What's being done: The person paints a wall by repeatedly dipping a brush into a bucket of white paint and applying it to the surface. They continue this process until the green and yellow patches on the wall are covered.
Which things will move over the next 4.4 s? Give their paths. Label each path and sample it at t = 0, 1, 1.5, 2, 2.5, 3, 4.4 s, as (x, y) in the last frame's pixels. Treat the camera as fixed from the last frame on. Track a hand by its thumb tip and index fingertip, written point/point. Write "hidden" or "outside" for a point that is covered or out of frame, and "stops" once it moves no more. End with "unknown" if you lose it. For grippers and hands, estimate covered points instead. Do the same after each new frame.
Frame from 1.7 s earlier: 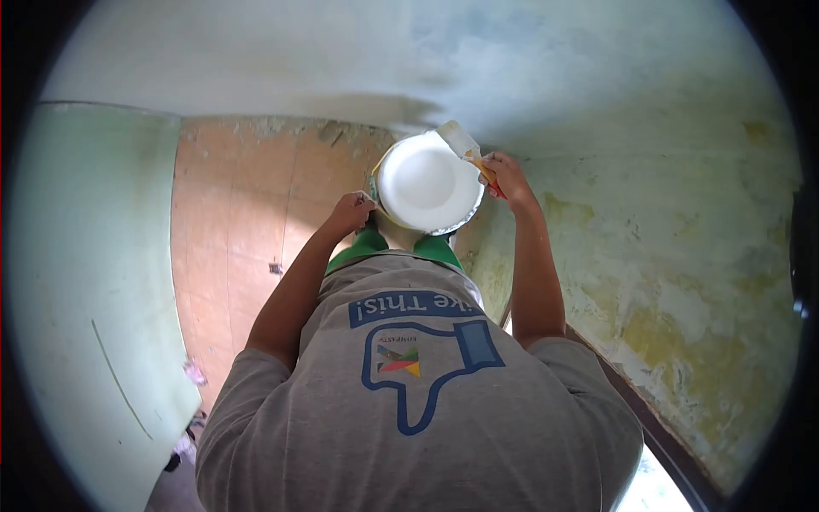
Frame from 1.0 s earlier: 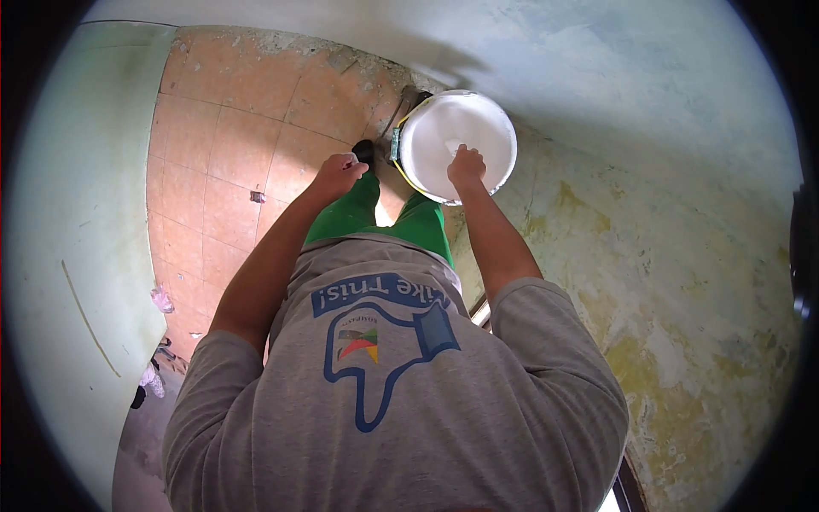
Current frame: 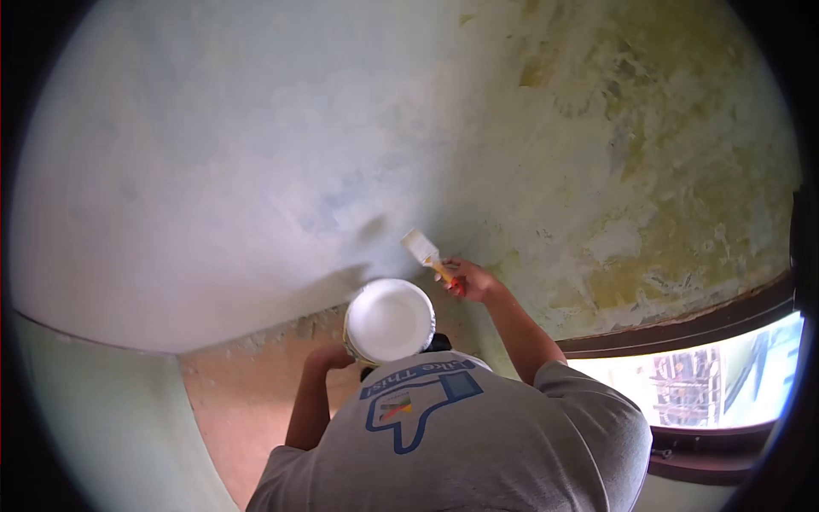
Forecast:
paintbrush with yellow-orange handle: (431, 260) (534, 102) (530, 124) (521, 119) (508, 124) (483, 103) (393, 322)
small crumpled white rag: (330, 352) (334, 320) (361, 328) (337, 338) (329, 345) (327, 345) (340, 373)
left hand: (363, 357)/(354, 359) (355, 317)/(350, 327) (385, 325)/(377, 335) (362, 334)/(356, 342) (351, 342)/(343, 350) (345, 340)/(340, 355) (343, 374)/(339, 366)
right hand: (447, 269)/(440, 264) (543, 128)/(542, 113) (538, 144)/(537, 133) (533, 141)/(529, 127) (519, 150)/(516, 131) (488, 140)/(486, 119) (400, 329)/(397, 324)

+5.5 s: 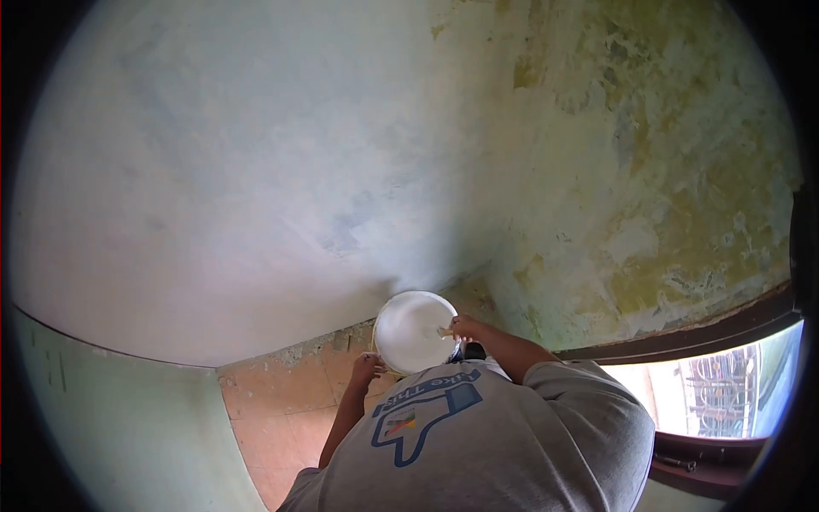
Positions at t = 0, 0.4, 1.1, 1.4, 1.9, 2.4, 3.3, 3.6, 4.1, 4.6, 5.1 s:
paintbrush with yellow-orange handle: (443, 332) (491, 236) (579, 95) (578, 89) (582, 91) (568, 100) (559, 83) (557, 88) (554, 106) (568, 108) (546, 86)
small crumpled white rag: (370, 356) (360, 322) (398, 293) (407, 290) (415, 290) (426, 292) (420, 296) (418, 295) (419, 293) (415, 298) (409, 300)
left hand: (379, 356)/(381, 358) (368, 322)/(370, 322) (407, 297)/(409, 299) (417, 298)/(419, 296) (422, 298)/(424, 295) (432, 301)/(434, 296) (432, 307)/(431, 297) (431, 306)/(429, 295) (433, 303)/(433, 295) (421, 305)/(425, 303) (416, 305)/(420, 305)
right hand: (453, 334)/(446, 326) (506, 242)/(496, 241) (582, 121)/(585, 103) (582, 114)/(584, 98) (588, 116)/(588, 101) (577, 122)/(577, 110) (569, 108)/(568, 95) (568, 110)/(565, 98) (568, 130)/(564, 115) (572, 132)/(573, 127) (549, 109)/(554, 97)

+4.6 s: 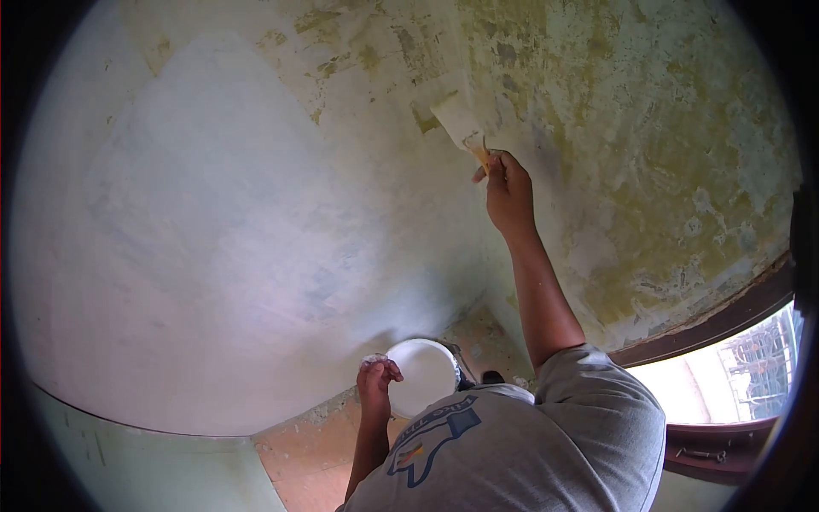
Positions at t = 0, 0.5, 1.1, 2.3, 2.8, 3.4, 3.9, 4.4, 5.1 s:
paintbrush with yellow-orange handle: (471, 140) (437, 128) (455, 158) (472, 140) (492, 208) (424, 362) (418, 372) (422, 374) (421, 382)
small crumpled white rag: (374, 360) (370, 362) (380, 357) (382, 365) (372, 370) (382, 409) (387, 424) (373, 418) (376, 416)
left hand: (380, 365)/(385, 362) (376, 366)/(381, 365) (383, 363)/(388, 362) (386, 368)/(391, 367) (378, 374)/(385, 374) (390, 404)/(393, 408) (393, 418)/(396, 422) (379, 412)/(383, 417) (383, 411)/(387, 414)
right hand: (481, 164)/(484, 156) (446, 151)/(450, 135) (468, 174)/(468, 162) (486, 159)/(488, 149) (496, 219)/(495, 208) (426, 356)/(438, 358) (418, 372)/(422, 366) (420, 375)/(425, 366) (424, 378)/(425, 376)

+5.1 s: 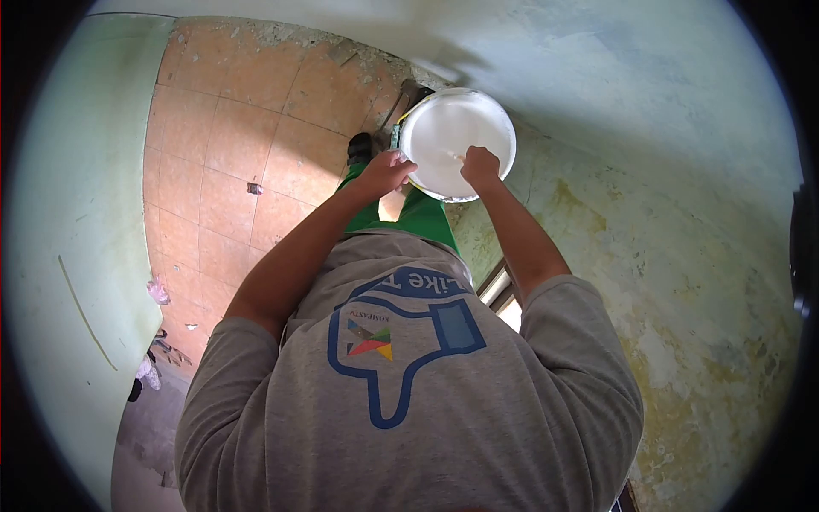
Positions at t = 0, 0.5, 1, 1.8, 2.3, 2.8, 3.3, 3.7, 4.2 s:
paintbrush with yellow-orange handle: (462, 159) (472, 175) (588, 194) (756, 321) (763, 313) (698, 262) (765, 304) (687, 252) (775, 284)
small crumpled white rag: (398, 157) (391, 170) (389, 141) (601, 244) (634, 276) (638, 281) (639, 281) (633, 282) (630, 290)
left hand: (418, 166)/(411, 167) (408, 178)/(404, 180) (397, 146)/(399, 156) (601, 251)/(591, 249) (630, 283)/(623, 281) (632, 291)/(626, 287) (632, 289)/(627, 287) (626, 292)/(621, 288) (624, 298)/(619, 295)
right hand: (470, 162)/(472, 159) (480, 175)/(485, 172) (594, 214)/(582, 214) (737, 324)/(746, 328) (745, 314)/(753, 322) (684, 267)/(697, 271) (745, 301)/(759, 313) (674, 260)/(686, 259) (757, 292)/(755, 282)

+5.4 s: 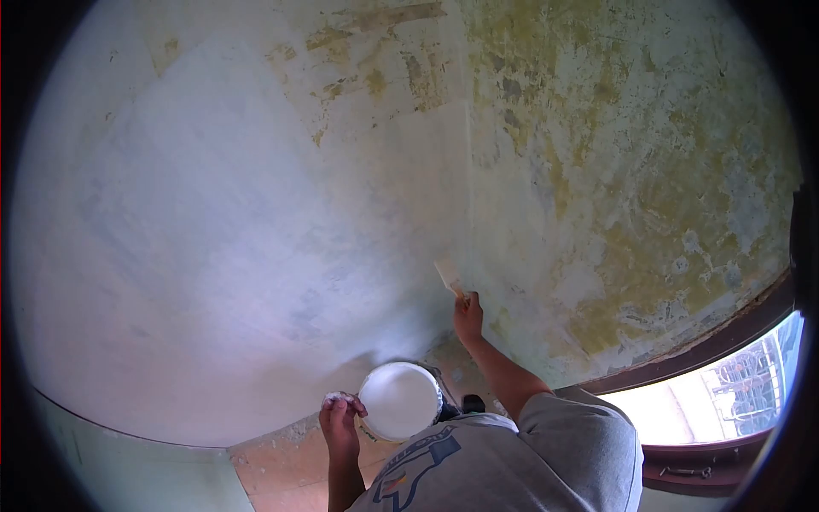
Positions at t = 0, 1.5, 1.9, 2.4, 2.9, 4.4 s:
paintbrush with yellow-orange handle: (454, 285) (406, 238) (409, 273) (382, 242) (371, 218) (368, 254)
right hand: (458, 293)/(463, 289) (410, 253)/(414, 251) (417, 291)/(417, 286) (395, 261)/(397, 256) (381, 244)/(382, 228) (387, 287)/(395, 263)

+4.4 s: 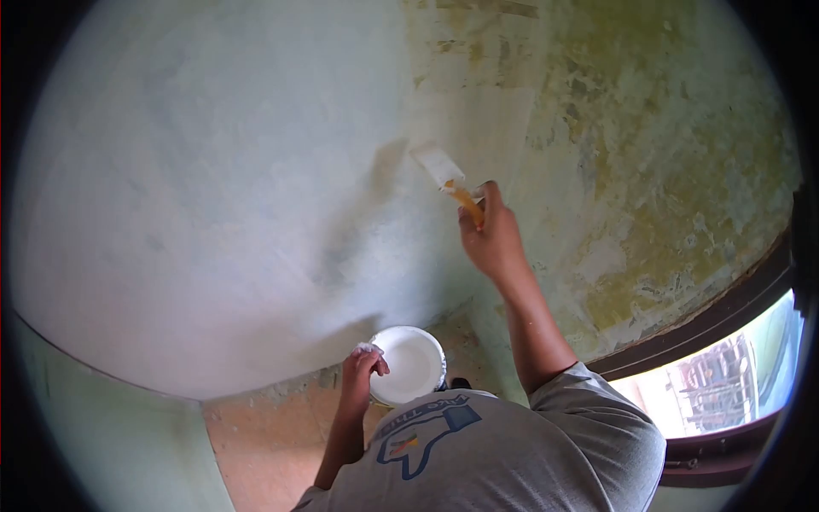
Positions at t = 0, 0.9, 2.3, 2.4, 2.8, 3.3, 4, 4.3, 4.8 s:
paintbrush with yellow-orange handle: (453, 186) (392, 367) (396, 368) (397, 368) (392, 348) (405, 287) (450, 111) (453, 109) (449, 101)
small crumpled white rag: (367, 348) (366, 423) (353, 397) (349, 393) (336, 373) (324, 370) (330, 358) (323, 362) (325, 369)
left hand: (371, 352)/(375, 355) (376, 420)/(377, 425) (362, 396)/(362, 401) (357, 392)/(356, 398) (342, 370)/(350, 378) (332, 368)/(330, 380) (349, 364)/(342, 365) (342, 367)/(336, 369) (343, 374)/(338, 376)
right hand: (464, 217)/(475, 198) (398, 371)/(398, 361) (398, 371)/(399, 362) (398, 372)/(398, 360) (408, 357)/(402, 351) (420, 306)/(422, 289) (459, 145)/(458, 122) (462, 141)/(460, 122) (462, 127)/(462, 107)

